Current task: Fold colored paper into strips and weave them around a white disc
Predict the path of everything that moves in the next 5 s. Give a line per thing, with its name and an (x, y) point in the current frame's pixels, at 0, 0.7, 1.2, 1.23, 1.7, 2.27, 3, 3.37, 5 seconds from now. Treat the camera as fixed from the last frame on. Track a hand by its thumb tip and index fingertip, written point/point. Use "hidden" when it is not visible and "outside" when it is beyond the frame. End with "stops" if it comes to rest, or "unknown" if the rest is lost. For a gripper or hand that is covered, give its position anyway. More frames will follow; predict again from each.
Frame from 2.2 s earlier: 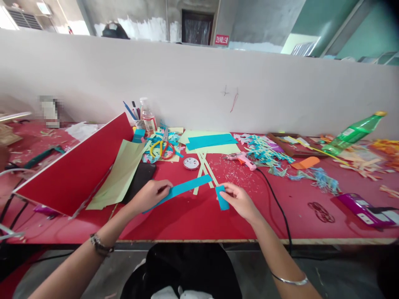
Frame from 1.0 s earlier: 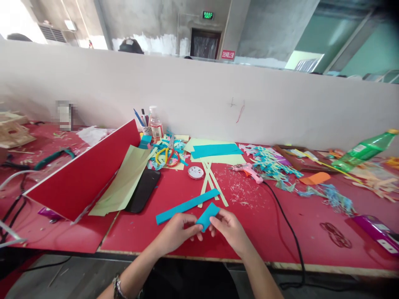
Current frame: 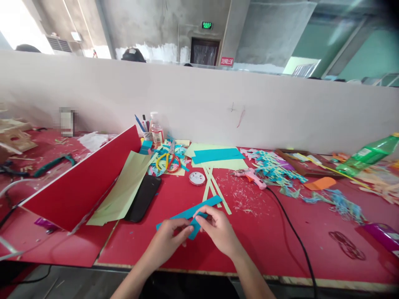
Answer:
short blue paper piece: (196, 225) (190, 220) (174, 208) (172, 207) (173, 173) (164, 149) (162, 152) stops
narrow blue paper strip: (190, 213) (190, 213) (190, 213) (190, 213) (190, 213) (190, 216) (193, 206) (185, 170) (174, 151)
left hand: (193, 227)/(192, 238) (193, 227)/(193, 231) (174, 212)/(177, 223) (172, 211)/(176, 221) (169, 173)/(165, 184) (162, 149)/(160, 154) (200, 212)/(206, 193) (177, 177)/(182, 174) unknown

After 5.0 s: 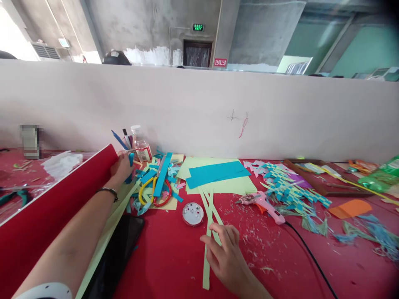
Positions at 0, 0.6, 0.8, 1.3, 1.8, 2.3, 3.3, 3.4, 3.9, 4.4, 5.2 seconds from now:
wide blue paper strip: hidden (121, 138) (148, 150) (170, 286) outside outside outside outside outside outside outside
right hand: (210, 244)/(202, 239) (213, 239)/(203, 233) (204, 244)/(213, 213) outside/(196, 284) outside outside outside outside outside outside outside

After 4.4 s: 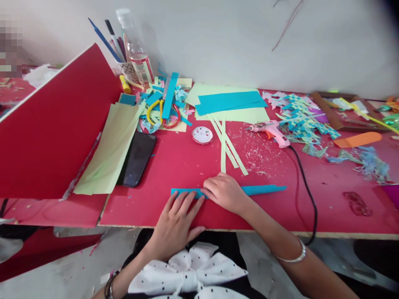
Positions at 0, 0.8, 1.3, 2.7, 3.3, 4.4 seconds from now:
wide blue paper strip: (227, 192) (227, 191) (227, 191) (223, 193) (222, 192) (201, 194)
left hand: (204, 227)/(204, 199) (208, 227)/(203, 197) (211, 230)/(205, 197) (205, 230)/(203, 200) (204, 227)/(203, 199) (194, 202)/(199, 197)
right hand: (202, 189)/(209, 192) (213, 189)/(218, 190) (214, 189)/(219, 190) (236, 190)/(242, 191) (261, 187)/(265, 191) (225, 204)/(217, 198)

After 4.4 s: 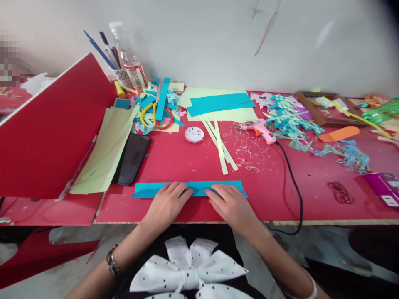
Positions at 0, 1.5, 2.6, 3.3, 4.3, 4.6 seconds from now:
left hand: (186, 197)/(191, 193) (179, 199)/(187, 188) (178, 222)/(179, 191) (180, 221)/(181, 191) (190, 221)/(187, 190) (190, 218)/(186, 189)
right hand: (216, 198)/(208, 193) (201, 184)/(206, 186) (201, 184)/(205, 186) (227, 182)/(233, 186) (225, 206)/(221, 184) (238, 201)/(238, 182)

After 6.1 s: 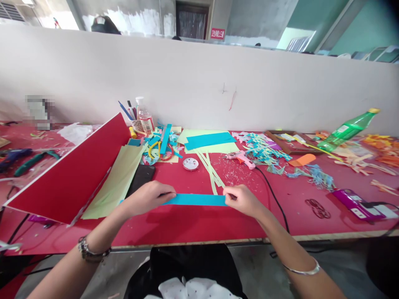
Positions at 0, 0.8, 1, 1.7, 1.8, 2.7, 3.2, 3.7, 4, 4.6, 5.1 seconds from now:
wide blue paper strip: (190, 199) (169, 200) (176, 200) (195, 198) (199, 200) (178, 199) (173, 202) (212, 199) (182, 205) (173, 214) (171, 218)
pink hot glue gun: (243, 158) (243, 158) (243, 158) (243, 158) (243, 158) (243, 158) (243, 158) (243, 158) (243, 158) (243, 151) (261, 158)
left hand: (174, 194)/(164, 203) (187, 195)/(181, 200) (177, 194)/(171, 198) (195, 198)/(192, 198) (199, 197)/(189, 203) (177, 198)/(171, 202) (174, 195)/(169, 203) (150, 189)/(153, 186) (186, 207)/(181, 212) (172, 215)/(168, 222) (172, 218)/(169, 224)
right hand: (229, 196)/(230, 203) (192, 199)/(195, 205) (201, 197)/(207, 206) (212, 196)/(212, 203) (211, 195)/(209, 200) (209, 196)/(205, 188) (196, 201)/(198, 208) (225, 200)/(223, 205) (217, 193)/(213, 195) (252, 161)/(252, 158) (268, 165)/(268, 162)

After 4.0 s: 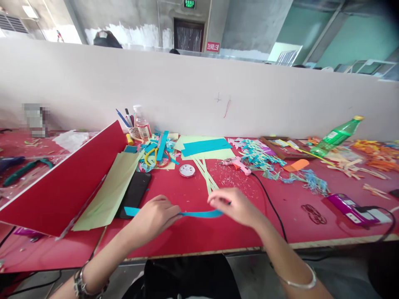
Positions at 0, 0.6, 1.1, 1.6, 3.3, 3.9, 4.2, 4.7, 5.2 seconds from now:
wide blue paper strip: (178, 213) (169, 222) (167, 227) (184, 226) (211, 206) (184, 218) (193, 228) (173, 223) (185, 223)
pink hot glue gun: (238, 164) (239, 157) (256, 164) (245, 176) stops
left hand: (181, 216)/(176, 221) (168, 224)/(163, 231) (168, 227)/(164, 234) (182, 225)/(180, 231) (147, 195)/(149, 194) (177, 218)/(169, 226) (195, 225)/(183, 236) (160, 219)/(153, 230) (164, 220)/(156, 229)
right hand: (212, 200)/(209, 202) (247, 167)/(248, 163) (264, 171)/(263, 168) (241, 186)/(235, 177) (229, 206)/(230, 215) (231, 200)/(225, 200) (200, 223)/(200, 230) (240, 215)/(239, 223) (205, 217)/(205, 226)

